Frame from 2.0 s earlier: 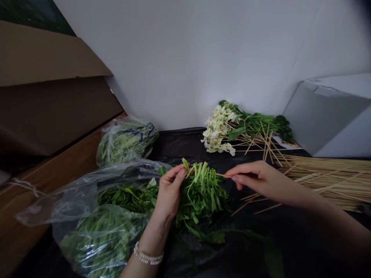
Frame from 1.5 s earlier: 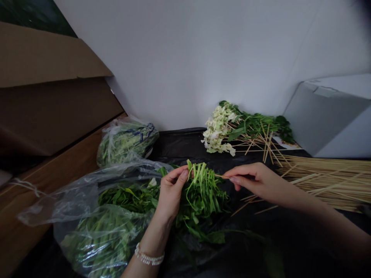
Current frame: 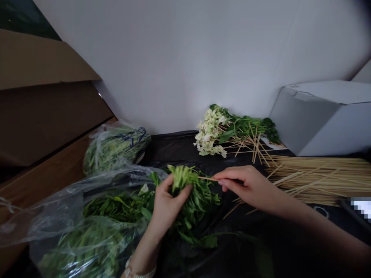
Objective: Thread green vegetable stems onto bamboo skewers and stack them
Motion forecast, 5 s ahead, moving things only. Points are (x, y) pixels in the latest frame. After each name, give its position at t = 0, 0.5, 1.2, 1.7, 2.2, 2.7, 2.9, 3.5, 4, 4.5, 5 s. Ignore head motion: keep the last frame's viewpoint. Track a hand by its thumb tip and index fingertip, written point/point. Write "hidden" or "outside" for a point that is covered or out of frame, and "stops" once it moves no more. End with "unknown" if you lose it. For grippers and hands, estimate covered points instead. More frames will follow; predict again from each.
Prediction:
bamboo skewer full of green stems: (188, 178) (168, 169) (276, 110) (260, 122) stops
bamboo skewer: hidden hidden hidden (241, 199) (229, 190) (227, 179) (224, 181) (228, 178) (225, 178) (214, 182) (213, 182)
leafy green stem: hidden hidden hidden hidden hidden hidden (180, 188) (177, 192) (185, 177) (190, 177) (192, 177)
left hand: (190, 184)/(186, 175) (172, 176)/(155, 163) (177, 175)/(166, 160) (195, 188)/(201, 183) (187, 189)/(191, 184) (186, 190)/(189, 188) (187, 193)/(190, 191) (177, 174)/(182, 174) (186, 178)/(186, 172) (191, 181)/(191, 176) (192, 183)/(191, 177)
right hand: (222, 181)/(211, 182) (234, 168)/(234, 176) (262, 139)/(263, 122) (248, 194)/(245, 199) (226, 190)/(224, 196) (223, 180)/(217, 182) (222, 182)/(214, 183) (218, 182)/(210, 184) (222, 180)/(209, 175) (222, 186)/(206, 178) (222, 186)/(205, 178)

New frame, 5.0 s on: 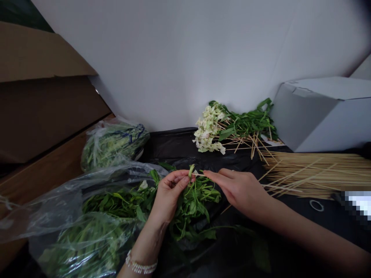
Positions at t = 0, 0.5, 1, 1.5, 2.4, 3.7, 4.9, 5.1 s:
bamboo skewer: (212, 178) (209, 180) (210, 172) (248, 132) (210, 172) (206, 177) (225, 146) (233, 142)
leafy green stem: (190, 173) (191, 176) (199, 173) (235, 129) (200, 174) (196, 177) (217, 143) (222, 137)
leafy green stem: hidden hidden hidden hidden (180, 172) (184, 173) (213, 143) (218, 137)
left hand: (191, 178)/(190, 173) (194, 183)/(193, 180) (191, 179)/(188, 173) (183, 180)/(187, 174) (183, 175)/(183, 169) (185, 177)/(183, 172) (191, 179)/(189, 174) (199, 190)/(199, 187)
right hand: (220, 181)/(204, 173) (218, 185)/(202, 179) (218, 176)/(211, 177) (251, 142)/(243, 140) (226, 175)/(212, 172) (220, 182)/(205, 176) (237, 156)/(226, 148) (242, 151)/(232, 143)

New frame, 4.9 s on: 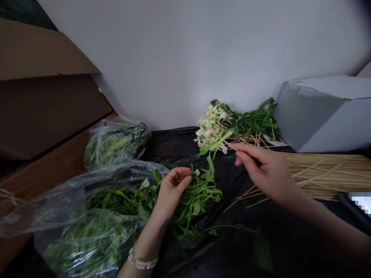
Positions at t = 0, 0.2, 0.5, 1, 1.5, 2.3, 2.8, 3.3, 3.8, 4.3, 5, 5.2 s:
bamboo skewer: (228, 144) (236, 141) (230, 144) (215, 164) (209, 174) (208, 176) (207, 177) (211, 174) (229, 143) (227, 149) stops
leafy green stem: (220, 142) (226, 136) (221, 141) (206, 163) (199, 174) (199, 174) (198, 176) (195, 171) hidden hidden hidden hidden
leafy green stem: (216, 141) (221, 136) (217, 140) (202, 163) (195, 174) (194, 175) hidden hidden hidden hidden hidden hidden
leafy green stem: hidden hidden (195, 189) (179, 168) (185, 170) (185, 170) (187, 172) (189, 172) hidden hidden hidden hidden
leafy green stem: hidden hidden hidden hidden hidden hidden hidden hidden (212, 192) (206, 184) (187, 191) (172, 183)
left hand: (193, 177)/(191, 172) (201, 188)/(201, 186) (196, 190)/(200, 184) (182, 169)/(182, 165) (187, 173)/(187, 166) (186, 173)/(185, 168) (189, 175)/(188, 172) (186, 172)/(184, 168) (207, 193)/(216, 192) (204, 188)/(207, 184) (180, 191)/(182, 188) (176, 183)/(178, 183)
right hand: (240, 155)/(229, 147) (245, 150)/(235, 142) (241, 153)/(231, 146) (229, 169)/(216, 165) (221, 179)/(207, 175) (220, 181)/(207, 176) (220, 184)/(206, 179) (221, 177)/(212, 180) (237, 153)/(229, 150) (234, 156)/(226, 153) stops

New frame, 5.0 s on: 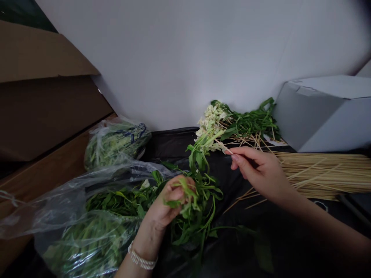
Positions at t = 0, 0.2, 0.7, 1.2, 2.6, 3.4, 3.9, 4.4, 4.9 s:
bamboo skewer: (227, 149) (226, 149) (226, 145) (207, 172) (206, 176) (205, 177) (211, 164) (221, 153) (235, 138)
leafy green stem: (187, 192) (171, 184) (170, 171) (176, 170) (183, 172) (193, 176) hidden hidden hidden
leafy green stem: hidden hidden hidden hidden hidden hidden (183, 177) (184, 171) (178, 164)
left hand: (179, 192)/(181, 189) (176, 184)/(178, 184) (169, 166)/(169, 161) (178, 171)/(175, 162) (185, 176)/(183, 168) (196, 183)/(194, 173) (190, 181)/(188, 164) (187, 175)/(187, 166) (177, 170)/(177, 161)
right hand: (235, 157)/(225, 154) (235, 158)/(225, 155) (238, 156)/(227, 153) (221, 176)/(211, 176) (218, 180)/(208, 181) (216, 182)/(207, 183) (225, 170)/(216, 170) (234, 160)/(225, 159) (248, 147)/(239, 144)

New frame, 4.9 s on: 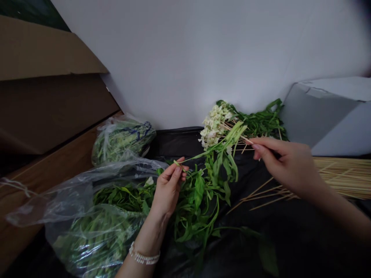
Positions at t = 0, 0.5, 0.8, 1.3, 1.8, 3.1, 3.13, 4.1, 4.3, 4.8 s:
bamboo skewer: (243, 138) (218, 166) (215, 171) (214, 173) (225, 154) (233, 152) (230, 153) (215, 172) stops
left hand: (184, 168)/(183, 159) (187, 169)/(184, 165) (188, 170)/(186, 166) (188, 171)/(186, 167) (188, 170)/(187, 165) (193, 174)/(195, 169) (192, 173)/(194, 167) (190, 171)/(191, 170) (190, 171)/(191, 170) (187, 168)/(192, 168)
right hand: (257, 147)/(247, 144) (235, 171)/(224, 171) (230, 176)/(220, 177) (230, 177)/(219, 178) (239, 162)/(228, 160) (247, 160)/(235, 156) (247, 162)/(233, 159) (231, 177)/(219, 178) stops

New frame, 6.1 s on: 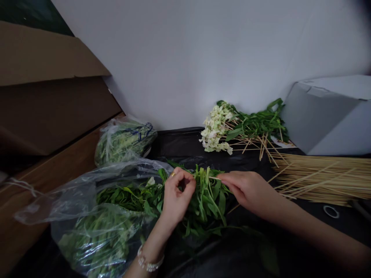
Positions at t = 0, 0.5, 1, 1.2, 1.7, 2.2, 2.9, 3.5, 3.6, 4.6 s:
bamboo skewer: (213, 178) (219, 165) (257, 129) (252, 133) (255, 130) (223, 168) (217, 172) (217, 171) (217, 171) (216, 174)
leafy green stem: hidden hidden (238, 193) (238, 195) (230, 186) (183, 172) (189, 171) stops
left hand: (192, 179)/(193, 185) (167, 190)/(168, 193) unknown
right hand: (226, 182)/(216, 184) (232, 171)/(222, 170) (264, 141)/(254, 133) (260, 142)/(250, 137) (263, 140)/(252, 136) (239, 172)/(227, 173) (230, 176)/(220, 179) (230, 175)/(221, 177) (230, 175)/(221, 177) (227, 178)/(219, 180)

